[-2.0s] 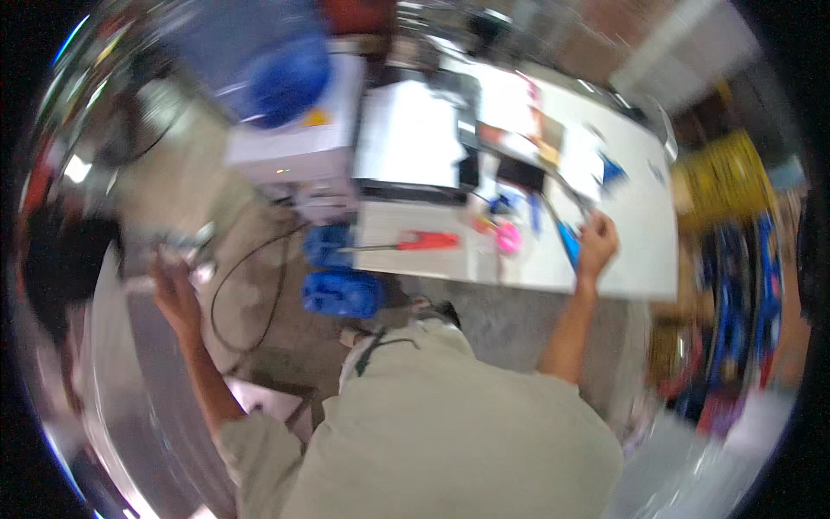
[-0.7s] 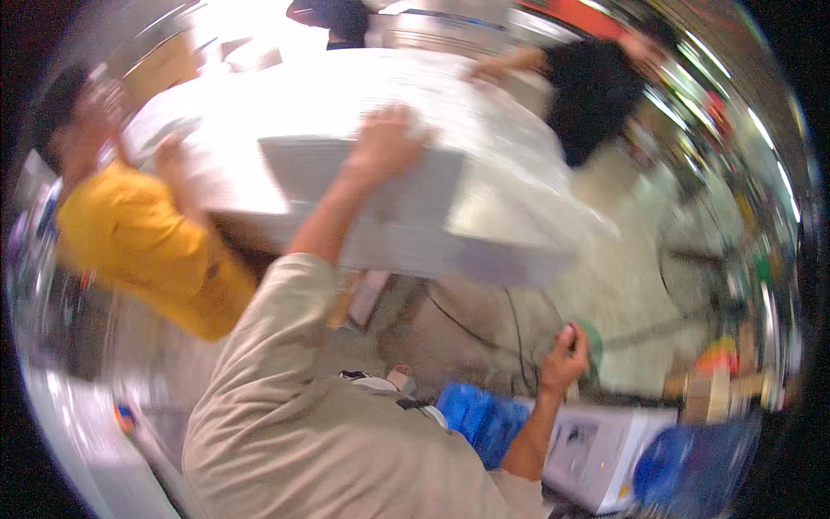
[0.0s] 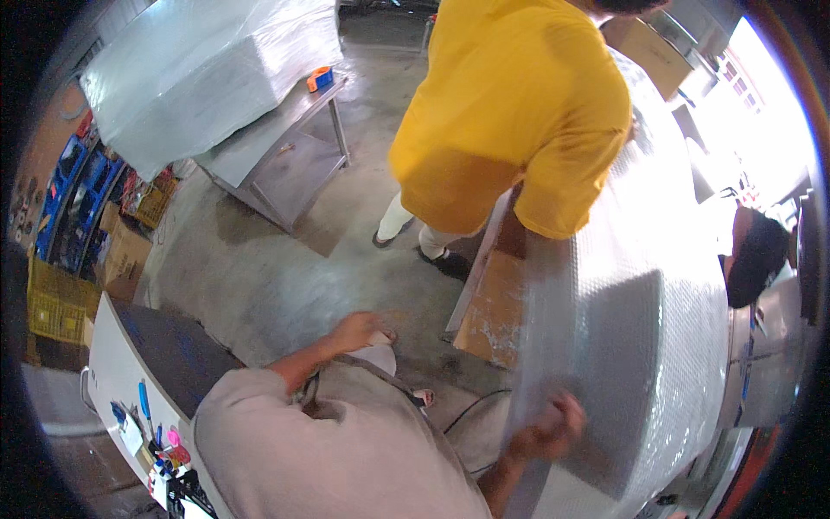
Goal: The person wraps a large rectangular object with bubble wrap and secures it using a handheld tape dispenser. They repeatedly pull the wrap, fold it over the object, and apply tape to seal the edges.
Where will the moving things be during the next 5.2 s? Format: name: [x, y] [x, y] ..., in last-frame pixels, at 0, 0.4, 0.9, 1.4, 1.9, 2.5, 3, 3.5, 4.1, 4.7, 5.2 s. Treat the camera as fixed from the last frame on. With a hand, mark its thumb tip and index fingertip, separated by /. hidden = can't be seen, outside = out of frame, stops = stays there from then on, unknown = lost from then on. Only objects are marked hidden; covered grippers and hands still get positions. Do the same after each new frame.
orange and blue tape dispenser: [320, 79] [320, 79] [330, 85] [307, 156] [409, 389] outside [687, 512] [715, 427] [708, 437] [701, 447] [701, 447]
large bubble wrap sheet: [629, 324] [629, 324] [629, 324] [629, 324] [629, 324] [629, 324] [629, 324] [629, 324] [561, 410] [605, 401] [586, 391]
left hand: [380, 333]/[382, 324] [275, 180]/[271, 177] [262, 163]/[255, 164] [285, 161]/[280, 156] [514, 194]/[527, 183] [665, 350]/[685, 323] [672, 396]/[683, 324] [645, 439]/[667, 387] outside outside outside
right hand: [550, 415]/[565, 403] [310, 171]/[315, 163] [341, 83]/[344, 75] [307, 175]/[317, 161] [389, 376]/[406, 391] outside [664, 514]/[685, 510] [698, 406]/[723, 388] outside outside outside

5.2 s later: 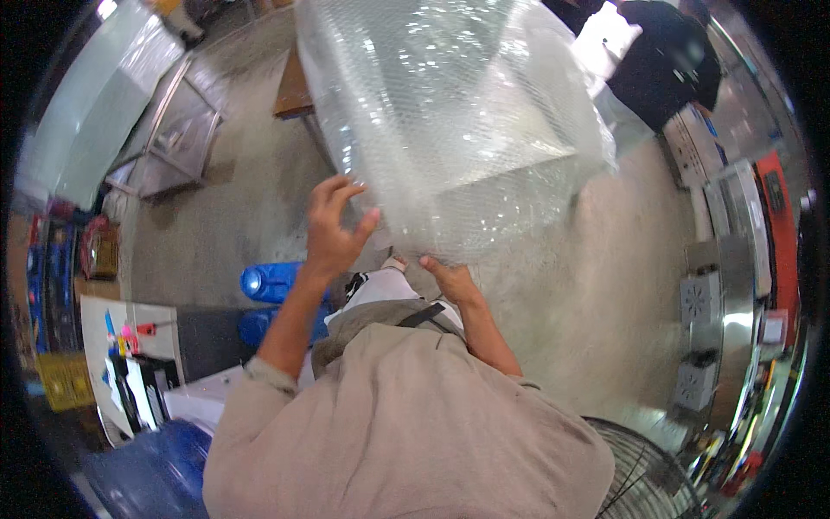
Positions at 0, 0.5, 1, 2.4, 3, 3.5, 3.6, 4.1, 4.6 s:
orange and blue tape dispenser: outside outside outside [406, 245] [398, 260] [412, 285] [432, 292] [464, 268] [457, 223]
large bubble wrap sheet: [447, 117] [447, 104] [439, 111] [427, 116] [420, 115] [412, 100] [416, 96] [456, 98] [456, 98]
left hand: [377, 208]/[361, 183] [393, 230]/[371, 230] [388, 247]/[375, 243] [376, 243]/[344, 200] [368, 276]/[399, 253] [368, 237]/[392, 234] [369, 243]/[388, 236] [483, 238]/[474, 242] [457, 132]/[474, 116]
right hand: [419, 259]/[419, 246] [541, 232]/[495, 209] [546, 187]/[545, 186] [411, 265]/[418, 252] [394, 259]/[394, 261] [419, 279]/[412, 295] [438, 290]/[425, 302] [459, 284]/[466, 270] [456, 232]/[456, 234]

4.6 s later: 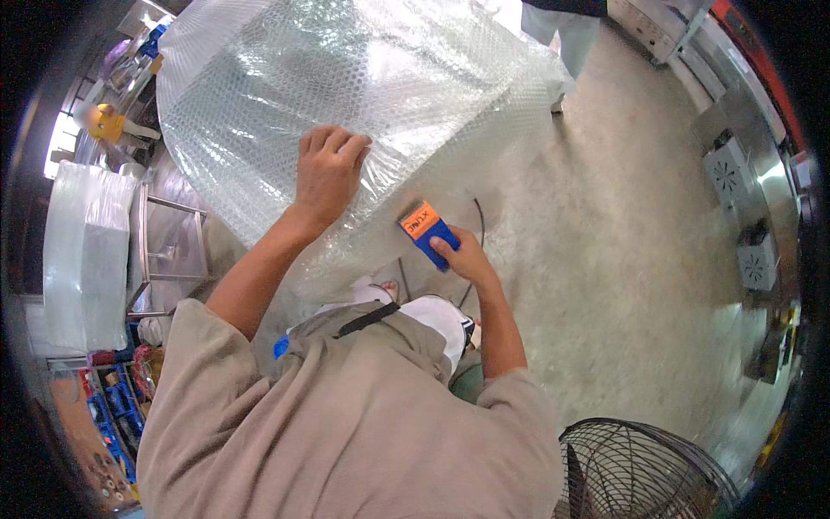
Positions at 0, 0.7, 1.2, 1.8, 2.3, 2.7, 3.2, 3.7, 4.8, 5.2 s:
orange and blue tape dispenser: [428, 232] [450, 293] [504, 216] [464, 196] [449, 221] [533, 215] [493, 121] [322, 33] [107, 90] [134, 45]
large bubble wrap sheet: [344, 117] [342, 124] [346, 107] [346, 107] [351, 93] [328, 103] stops
left hand: [361, 148]/[367, 121] [403, 248]/[412, 233] [506, 165]/[500, 178] [413, 95]/[425, 67] [410, 215]/[434, 195] [475, 232]/[464, 221] [203, 177]/[147, 178] [187, 221]/[194, 203] [101, 144]/[101, 141] [122, 98]/[125, 89]
right hand: [430, 242]/[437, 240] [453, 278]/[460, 296] [501, 228]/[501, 214] [467, 201]/[467, 198] [453, 209]/[456, 229] [536, 214]/[525, 228] [511, 135]/[499, 130] [341, 39]/[420, 11] [111, 92]/[126, 75] [137, 49]/[143, 35]

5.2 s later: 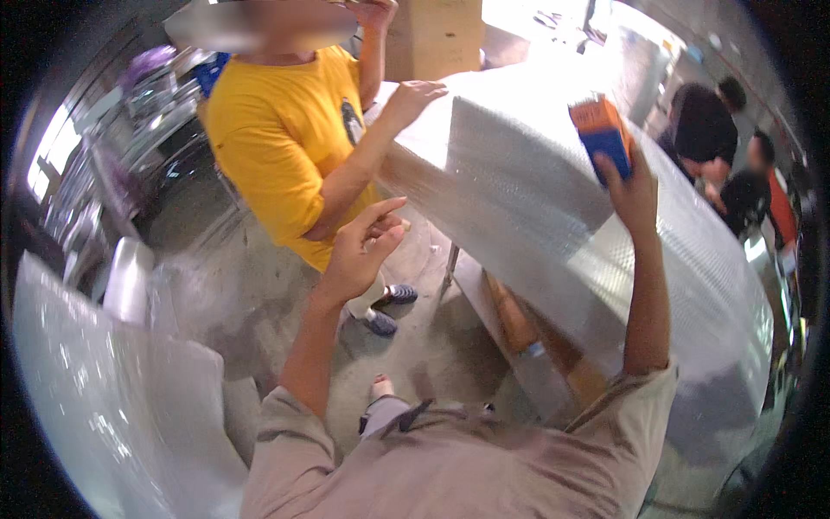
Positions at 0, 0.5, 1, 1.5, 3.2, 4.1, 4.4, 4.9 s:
orange and blue tape dispenser: [602, 136] [578, 115] [559, 116] hidden [568, 111] [568, 111] [568, 111] [586, 129]
large bubble wrap sheet: [584, 234] [584, 234] [584, 234] [444, 110] [479, 128] [471, 116] [497, 134] [537, 155]
left hand: [400, 233]/[402, 204] [427, 123]/[429, 116] [440, 105]/[437, 104] [422, 113]/[423, 126] [457, 129]/[466, 131] [463, 104]/[471, 103] [406, 175]/[400, 181] [395, 173]/[395, 185]
right hand: [599, 157]/[620, 140] [577, 115]/[599, 123] [579, 131]/[596, 135] [403, 148]/[410, 154] [412, 172]/[414, 179] [404, 180]/[407, 192] [374, 178]/[372, 187] [577, 137]/[599, 133]

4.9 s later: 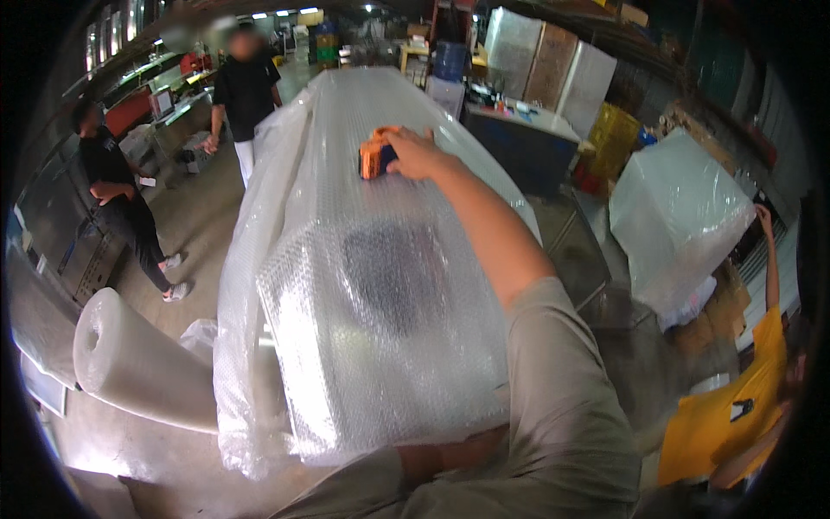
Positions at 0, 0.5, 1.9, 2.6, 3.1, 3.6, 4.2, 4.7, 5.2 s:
orange and blue tape dispenser: [380, 153] [566, 409] [444, 498] [433, 432] [406, 447] [408, 508] [368, 454] [359, 514] [418, 499]
large bubble wrap sheet: [370, 266] [409, 314] [430, 312] [413, 360] [407, 351] [393, 368] [393, 368] [401, 353] [386, 367]
left hand: [507, 434]/[514, 417] [498, 419]/[500, 401] [466, 411]/[471, 403] [364, 445]/[391, 432] [406, 435]/[427, 426] [363, 470]/[378, 453] [311, 467]/[325, 448] [379, 445]/[381, 433] [366, 487]/[370, 482]
right hand: [390, 168]/[391, 133] [569, 416]/[564, 406] [457, 491]/[448, 502] [439, 442]/[433, 444] [416, 440]/[407, 456] [413, 511]/[402, 509] [369, 458]/[371, 465] [364, 506]/[364, 511] [415, 513]/[428, 494]

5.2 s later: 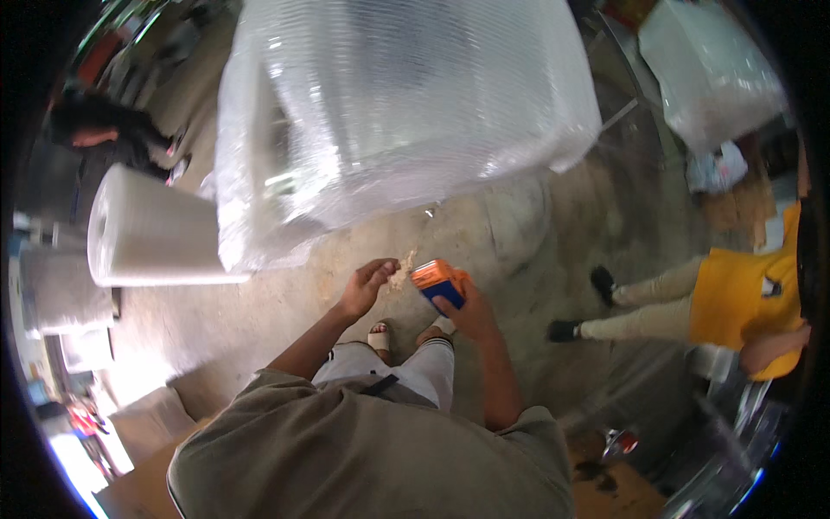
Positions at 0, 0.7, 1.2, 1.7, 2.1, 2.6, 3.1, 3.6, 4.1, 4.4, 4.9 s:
orange and blue tape dispenser: [440, 285] [521, 319] [495, 295] [569, 258] [602, 165] [658, 68] hidden hidden hidden hidden hidden
large bubble wrap sheet: [396, 117] [375, 59] [323, 26] [409, 43] outside outside outside outside outside outside outside
left hand: [380, 269]/[386, 266] [238, 256]/[248, 238] [128, 50]/[128, 30] outside outside outside outside outside outside outside outside
right hand: [437, 301]/[452, 279] [510, 310]/[513, 317] [492, 296]/[500, 303] [563, 251]/[564, 262] [600, 160]/[601, 170] [655, 61]/[649, 62] outside outside outside outside outside

